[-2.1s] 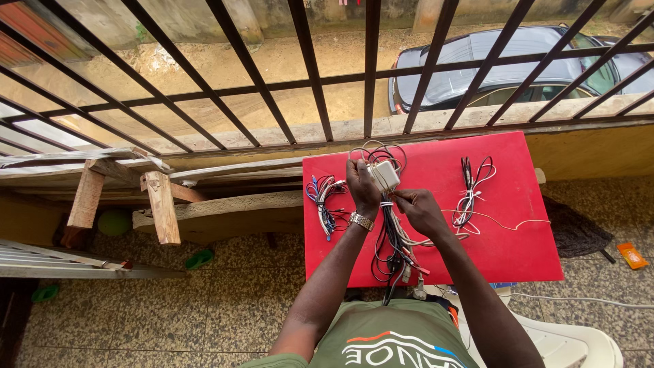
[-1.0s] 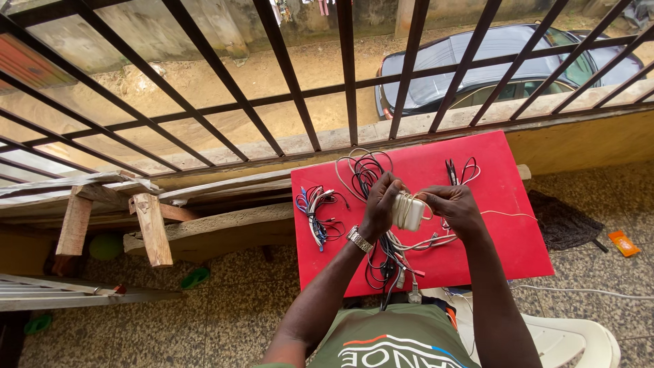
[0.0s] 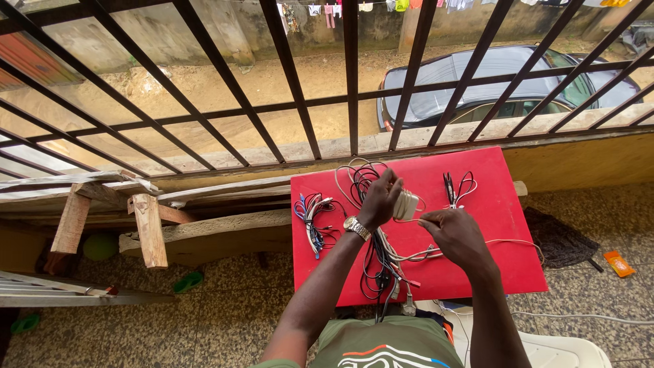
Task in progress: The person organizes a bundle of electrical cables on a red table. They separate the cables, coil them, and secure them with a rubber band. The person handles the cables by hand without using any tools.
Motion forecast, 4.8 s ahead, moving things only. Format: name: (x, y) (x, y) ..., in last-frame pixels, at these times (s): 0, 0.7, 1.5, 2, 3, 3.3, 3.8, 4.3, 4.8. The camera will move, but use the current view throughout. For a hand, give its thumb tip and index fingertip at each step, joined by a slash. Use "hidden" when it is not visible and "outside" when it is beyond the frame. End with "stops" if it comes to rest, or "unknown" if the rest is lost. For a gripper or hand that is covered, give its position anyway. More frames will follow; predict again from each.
white power adapter with cord: (406, 205) (428, 257) (361, 165) (363, 172) (408, 219) (410, 221) (398, 198) (388, 192) (405, 199)
left hand: (402, 179)/(396, 185) (432, 226)/(425, 233) (336, 149)/(345, 156) (342, 155)/(345, 165) (408, 196)/(401, 198) (402, 192)/(400, 201) (377, 175)/(382, 184) (372, 168)/(374, 177) (395, 172)/(395, 182)
right hand: (422, 222)/(423, 219) (449, 214)/(449, 209) (385, 203)/(378, 192) (400, 228)/(394, 222) (425, 196)/(423, 192) (416, 184)/(411, 181) (405, 195)/(395, 191) (392, 214)/(389, 210) (435, 176)/(428, 174)

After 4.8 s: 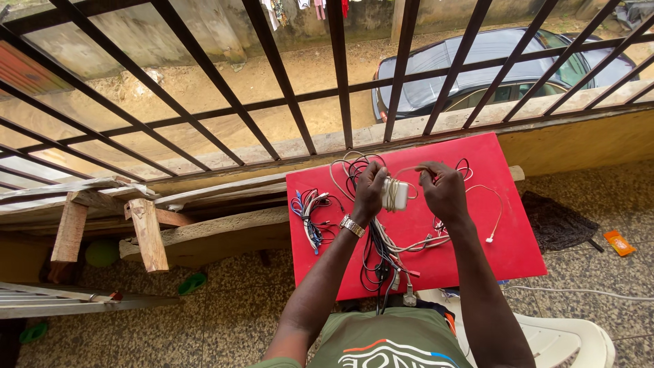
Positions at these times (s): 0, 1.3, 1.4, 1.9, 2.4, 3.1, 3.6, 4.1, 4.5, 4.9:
white power adapter with cord: (395, 195) (385, 181) (391, 187) (367, 168) (375, 171) (381, 202) (392, 213) (376, 183) (334, 158) (373, 178)
left hand: (384, 169)/(384, 179) (372, 152)/(374, 161) (383, 158)/(383, 167) (350, 145)/(358, 160) (359, 148)/(370, 158) (384, 180)/(382, 183) (386, 186)/(379, 183) (356, 164)/(357, 171) (312, 147)/(324, 149) (355, 157)/(363, 166)
right hand: (423, 171)/(416, 169) (415, 170)/(408, 158) (403, 170)/(391, 163) (398, 201)/(403, 203) (397, 189)/(404, 177) (390, 196)/(392, 194) (396, 188)/(394, 191) (378, 202)/(374, 204) (388, 229)/(392, 241) (387, 209)/(396, 186)

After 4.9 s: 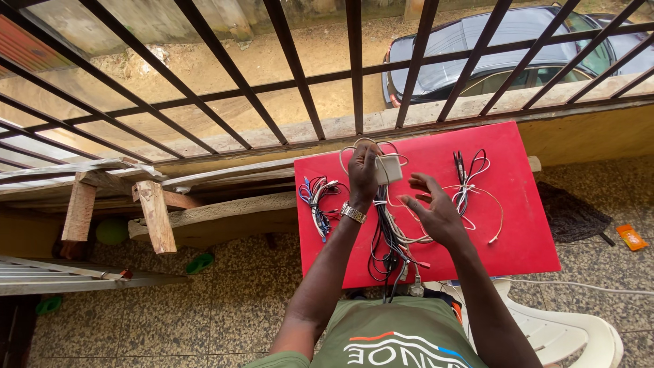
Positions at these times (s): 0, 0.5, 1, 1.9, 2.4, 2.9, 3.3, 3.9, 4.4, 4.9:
white power adapter with cord: (388, 169) (403, 186) (395, 183) (394, 166) (396, 178) (415, 205) (422, 199) (396, 170) (404, 204) (421, 215)
left hand: (371, 146)/(378, 156) (396, 158)/(402, 170) (379, 156)/(387, 167) (387, 155)/(372, 156) (404, 178)/(389, 165) (413, 196)/(410, 181) (408, 189)/(408, 182) (398, 166)/(380, 155) (408, 201)/(406, 185) (415, 198)/(416, 190)
right hand: (403, 201)/(412, 178) (423, 171)/(404, 165) (406, 176)/(393, 174) (394, 183)/(385, 185) (402, 193)/(399, 190) (419, 196)/(417, 195) (424, 179)/(420, 178) (399, 186)/(394, 192) (409, 203)/(409, 201) (423, 191)/(421, 193)

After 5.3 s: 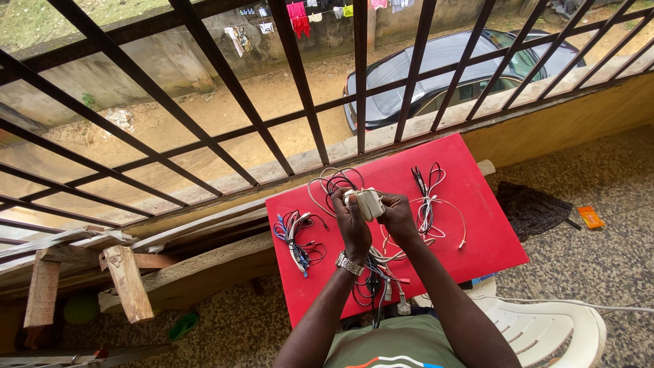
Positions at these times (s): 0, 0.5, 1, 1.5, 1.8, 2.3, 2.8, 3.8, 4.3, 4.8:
white power adapter with cord: (368, 204) (359, 197) (384, 225) (388, 221) (363, 202) (355, 198) (395, 225) (358, 181) (384, 221) (385, 213)
left hand: (350, 197)/(352, 191) (348, 191)/(339, 189) (384, 216)/(375, 205) (377, 207)/(376, 202) (344, 193)/(346, 188) (350, 187)/(340, 184) (394, 215)/(386, 204) (350, 171)/(340, 168) (380, 210)/(374, 200) (367, 198)/(370, 195)
right hand: (375, 202)/(366, 204) (366, 215)/(357, 217) (389, 214)/(388, 213) (390, 199)/(384, 203) (377, 210)/(372, 217) (365, 236)/(362, 234) (407, 219)/(406, 218) (377, 220)/(372, 219) (405, 207)/(403, 202) (395, 201)/(387, 204)

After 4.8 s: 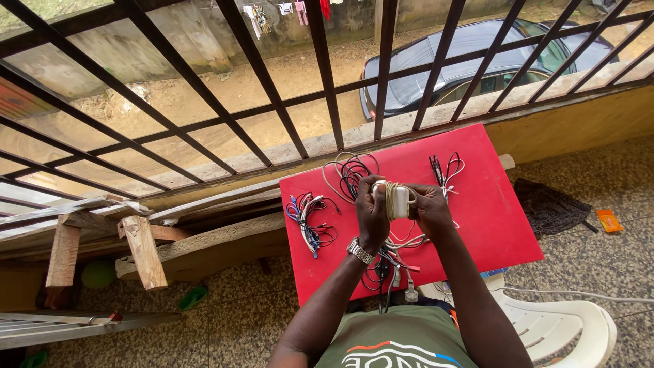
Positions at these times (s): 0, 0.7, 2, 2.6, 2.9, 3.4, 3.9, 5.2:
white power adapter with cord: (398, 200) (382, 182) (402, 208) (379, 194) (373, 197) (390, 213) (387, 217) (382, 214)
left hand: (380, 184)/(384, 181) (371, 171)/(363, 169) (381, 190)/(396, 193) (361, 183)/(369, 190) (363, 186)/(359, 187) (387, 200)/(380, 202) (387, 205)/(375, 207) (378, 205)/(367, 205)
right hand: (408, 189)/(399, 192) (388, 205)/(383, 211) (408, 188)/(402, 189) (394, 217)/(390, 214) (397, 217)/(397, 213) (399, 209)/(401, 207) (398, 213)/(397, 210) (396, 218)/(394, 212)

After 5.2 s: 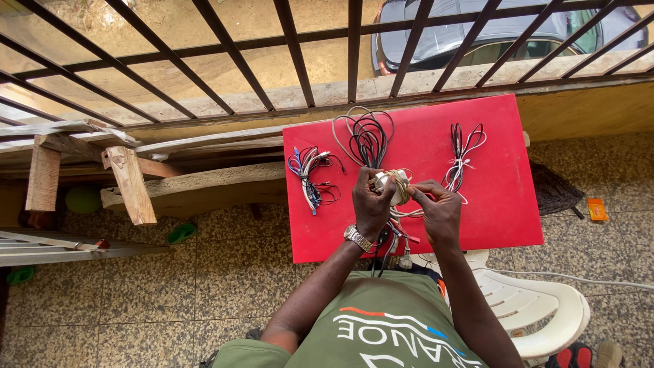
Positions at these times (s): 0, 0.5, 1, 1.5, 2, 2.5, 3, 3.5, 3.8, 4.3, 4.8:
white power adapter with cord: (395, 186) (396, 187) (396, 185) (395, 184) (408, 187) (414, 185) (381, 205) (369, 231) (369, 271) (368, 278) (370, 255)
left hand: (394, 176)/(381, 175) (395, 176)/(382, 175) (394, 175)/(382, 172) (398, 176)/(386, 170) (403, 179)/(397, 170) (396, 177)/(403, 173) (371, 189)/(371, 203) (365, 210)/(377, 220) (368, 253)/(381, 262) (373, 262)/(374, 277) (365, 229)/(360, 251)
right hand: (410, 192)/(409, 185) (409, 192)/(410, 190) (408, 193)/(408, 190) (408, 193)/(408, 191) (418, 181)/(426, 168) (398, 182)/(423, 167) (371, 204)/(378, 196) (362, 237)/(364, 218) (373, 290)/(361, 276) (375, 292)/(362, 284) (378, 270)/(361, 253)

